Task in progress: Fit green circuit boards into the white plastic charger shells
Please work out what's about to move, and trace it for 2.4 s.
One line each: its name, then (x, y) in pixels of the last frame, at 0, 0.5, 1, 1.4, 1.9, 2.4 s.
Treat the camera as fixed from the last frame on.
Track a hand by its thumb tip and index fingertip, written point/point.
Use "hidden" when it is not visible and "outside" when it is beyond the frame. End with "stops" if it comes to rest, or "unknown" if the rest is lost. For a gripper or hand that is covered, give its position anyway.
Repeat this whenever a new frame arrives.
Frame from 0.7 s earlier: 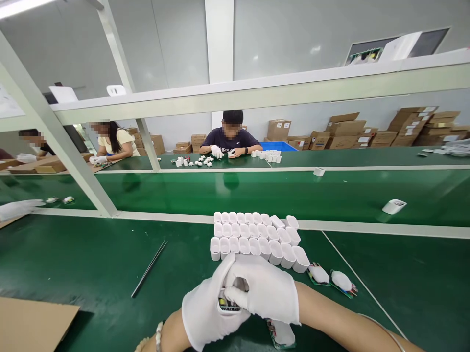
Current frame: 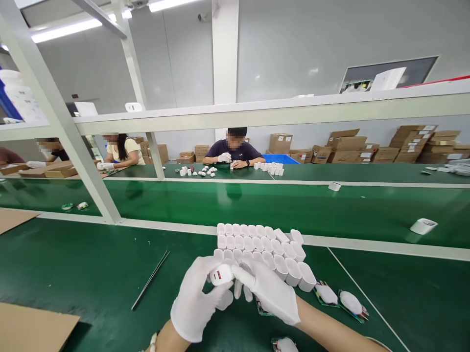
white charger shell: (221, 276) (250, 246) (276, 219) stops
white charger shell: (218, 255) (218, 255) (217, 263) (219, 263) (226, 281) (221, 299)
green circuit board with white pad: (263, 308) (263, 308) (263, 308) (265, 301) (260, 288) (239, 296)
left hand: (223, 274)/(225, 263) (213, 261)/(218, 259) (213, 262)/(214, 274) (219, 269)/(216, 273) (228, 287)/(228, 258) (212, 291)/(228, 274)

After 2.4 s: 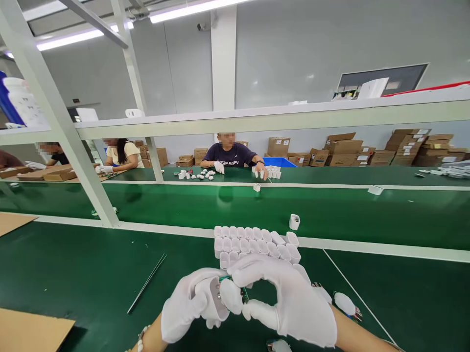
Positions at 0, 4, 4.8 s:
white charger shell: (214, 298) (226, 318) (245, 254)
green circuit board with white pad: (231, 295) (224, 320) hidden
left hand: (207, 292)/(224, 277) (237, 317)/(234, 322) (217, 281)/(219, 254)
right hand: (248, 300)/(234, 290) (227, 286)/(225, 286) (230, 248)/(227, 268)

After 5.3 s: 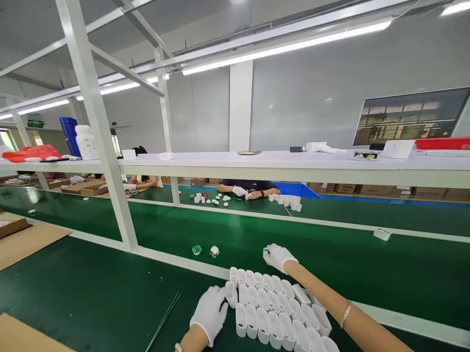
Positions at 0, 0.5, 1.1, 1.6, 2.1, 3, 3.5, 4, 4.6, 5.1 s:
white charger shell: (267, 254) outside stops
white charger shell: (231, 292) (214, 293) (227, 307) (232, 314) (234, 314) (241, 328) (244, 347) (243, 342) (281, 292) (310, 254)
green circuit board with white pad: (214, 251) (220, 251) (242, 295) (241, 320) (242, 327) (237, 341) outside outside hidden hidden
green circuit board with white pad: (197, 250) (197, 250) (197, 250) (197, 250) (197, 250) (197, 250) (197, 250) (197, 250) (197, 250) (244, 258)
left hand: (222, 301)/(231, 285) (220, 297)/(223, 294) (220, 317)/(229, 309) (218, 320)/(227, 314) (222, 326)/(229, 320) outside outside outside (234, 324)/(234, 297) (220, 287)/(225, 274)
right hand: (246, 245)/(243, 240) (219, 249)/(219, 248) (249, 300)/(244, 293) (245, 345)/(239, 338) outside/(250, 349) outside/(216, 308) (228, 349)/outside (235, 339)/(243, 330) unknown

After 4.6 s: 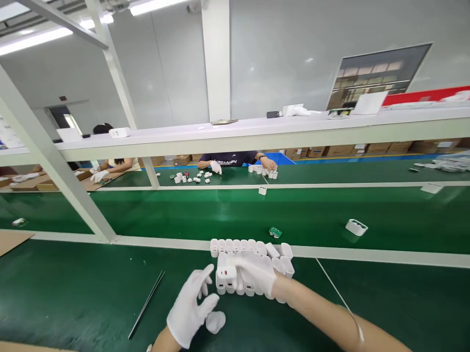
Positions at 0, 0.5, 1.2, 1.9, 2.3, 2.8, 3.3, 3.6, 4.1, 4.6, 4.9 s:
white charger shell: (244, 269) (273, 227) stops
white charger shell: (214, 247) (214, 247) (212, 272) (213, 303) (212, 304) (213, 308) (214, 317) (223, 330) (234, 341) (234, 339) (238, 341)
green circuit board with white pad: (275, 233) (275, 234) (276, 235) (227, 302) (227, 306) (226, 310) (217, 318) (225, 333) (234, 347) stops
left hand: (213, 290)/(213, 267) (203, 259)/(207, 247) (213, 279)/(214, 265) (222, 307)/(217, 281) (220, 309)/(214, 283) (219, 310)/(217, 285) (220, 318)/(213, 277) (233, 340)/(221, 278) outside/(231, 286) outside/(236, 310) outside/(238, 304)

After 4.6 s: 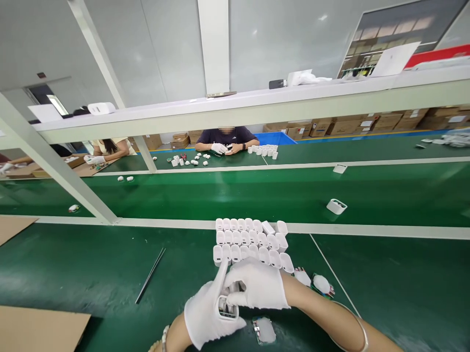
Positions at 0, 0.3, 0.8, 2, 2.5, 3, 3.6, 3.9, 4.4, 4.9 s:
white charger shell: (228, 307) (232, 309) (226, 298) hidden (257, 211) stops
green circuit board with white pad: (228, 308) (230, 309) (226, 293) hidden hidden hidden hidden hidden hidden hidden
white charger shell: (217, 255) (217, 255) (217, 255) (216, 256) (214, 264) (211, 271) (204, 286) (203, 288) (206, 288) (208, 281)
green circuit board with white pad: (264, 330) (264, 330) (264, 330) (264, 330) (264, 331) (229, 269) (214, 280) (213, 283) (213, 286) (209, 282)
left hand: (237, 319)/(233, 279) (244, 320)/(235, 274) (232, 292)/(231, 270) (213, 266)/(219, 266) (215, 271)/(214, 273) (212, 274)/(216, 260) (199, 275)/(213, 267) (202, 274)/(215, 267) (203, 274)/(217, 265) (228, 291)/(222, 276)
right hand: (230, 292)/(233, 301) (231, 298)/(239, 307) (223, 305)/(235, 287) unknown

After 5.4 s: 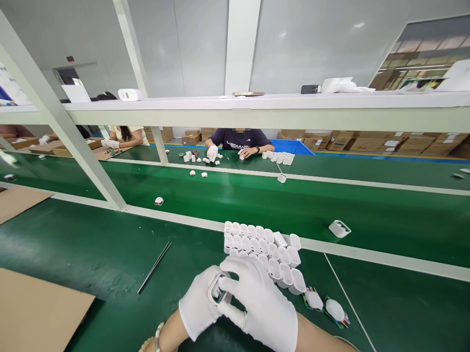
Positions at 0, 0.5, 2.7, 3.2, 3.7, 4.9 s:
white charger shell: (218, 290) (219, 294) hidden (271, 219) stops
white charger shell: (228, 242) (228, 242) hidden (207, 245) (216, 277) (214, 286)
green circuit board with white pad: (159, 201) (159, 201) (159, 201) (206, 202) (233, 269) (227, 281)
right hand: (219, 293)/(224, 294) (217, 319)/(214, 284) unknown

